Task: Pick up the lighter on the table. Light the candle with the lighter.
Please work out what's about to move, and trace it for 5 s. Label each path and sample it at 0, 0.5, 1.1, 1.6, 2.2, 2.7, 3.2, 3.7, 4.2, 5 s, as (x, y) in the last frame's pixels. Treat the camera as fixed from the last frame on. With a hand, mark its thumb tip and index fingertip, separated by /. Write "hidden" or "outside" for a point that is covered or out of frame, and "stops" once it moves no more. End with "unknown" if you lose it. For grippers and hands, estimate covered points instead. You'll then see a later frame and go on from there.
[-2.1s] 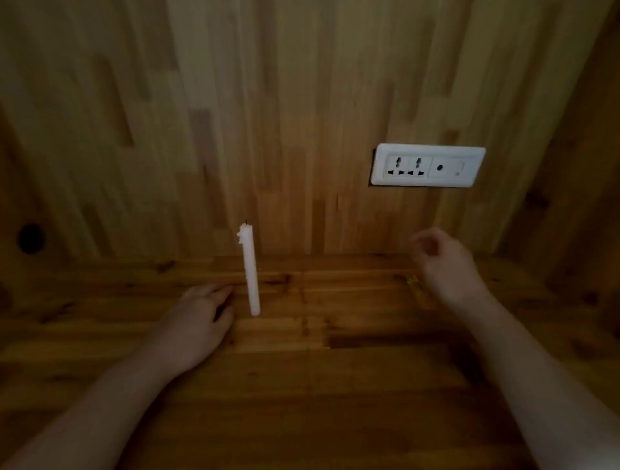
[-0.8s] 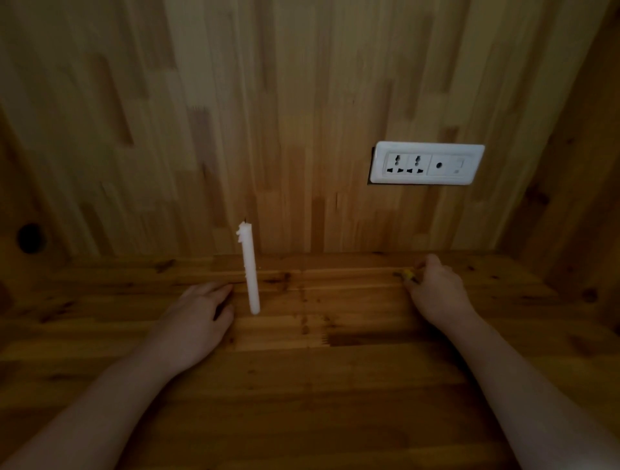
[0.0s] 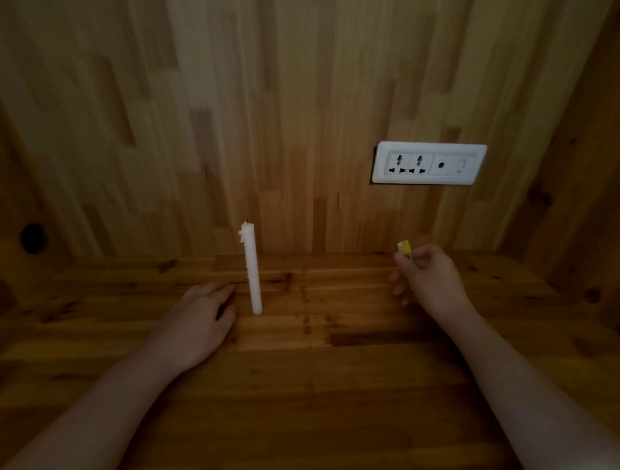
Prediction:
yellow lighter: (408, 258) (389, 255) (351, 239) (318, 233) (304, 235) (296, 243) (286, 248) stops
right hand: (397, 254)/(405, 256) (377, 256)/(372, 258) (339, 242)/(330, 246) (311, 226)/(300, 250) (305, 200)/(285, 250) (292, 213)/(285, 261) (285, 218)/(282, 265) (281, 223)/(279, 265) (282, 226)/(278, 264) (285, 227)/(278, 264)

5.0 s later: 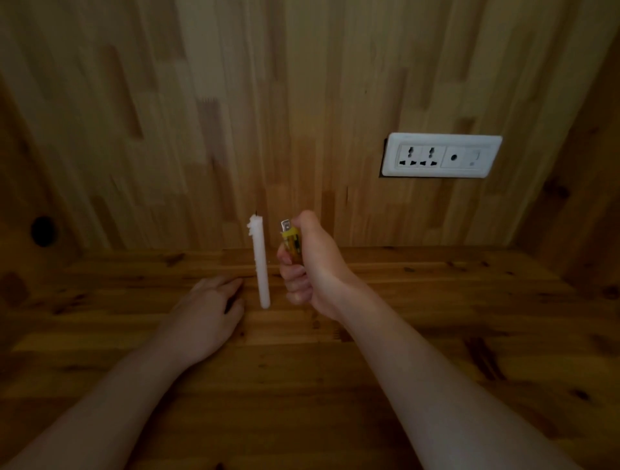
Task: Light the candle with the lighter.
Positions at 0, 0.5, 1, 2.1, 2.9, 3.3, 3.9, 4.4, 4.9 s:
yellow lighter: (293, 242) (292, 241) (291, 240) (281, 233) (275, 232) stops
right hand: (294, 220)/(287, 257) (294, 219)/(286, 256) (294, 218)/(286, 255) (283, 210)/(278, 249) (277, 212)/(274, 245) (275, 215)/(275, 242) (276, 213)/(273, 247) (274, 211)/(271, 242) (275, 212)/(275, 246)

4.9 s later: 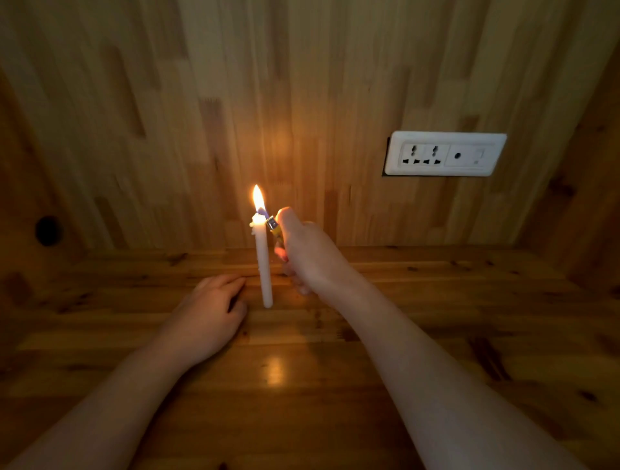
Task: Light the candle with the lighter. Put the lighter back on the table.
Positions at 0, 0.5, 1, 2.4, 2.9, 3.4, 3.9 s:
yellow lighter: (277, 233) (276, 231) (277, 231) (337, 233) (394, 243) (415, 254) (421, 262)
right hand: (278, 211)/(278, 245) (278, 210)/(277, 243) (276, 215)/(266, 255) (322, 229)/(330, 236) (381, 240)/(386, 246) (397, 257)/(421, 239) (412, 260)/(425, 264)

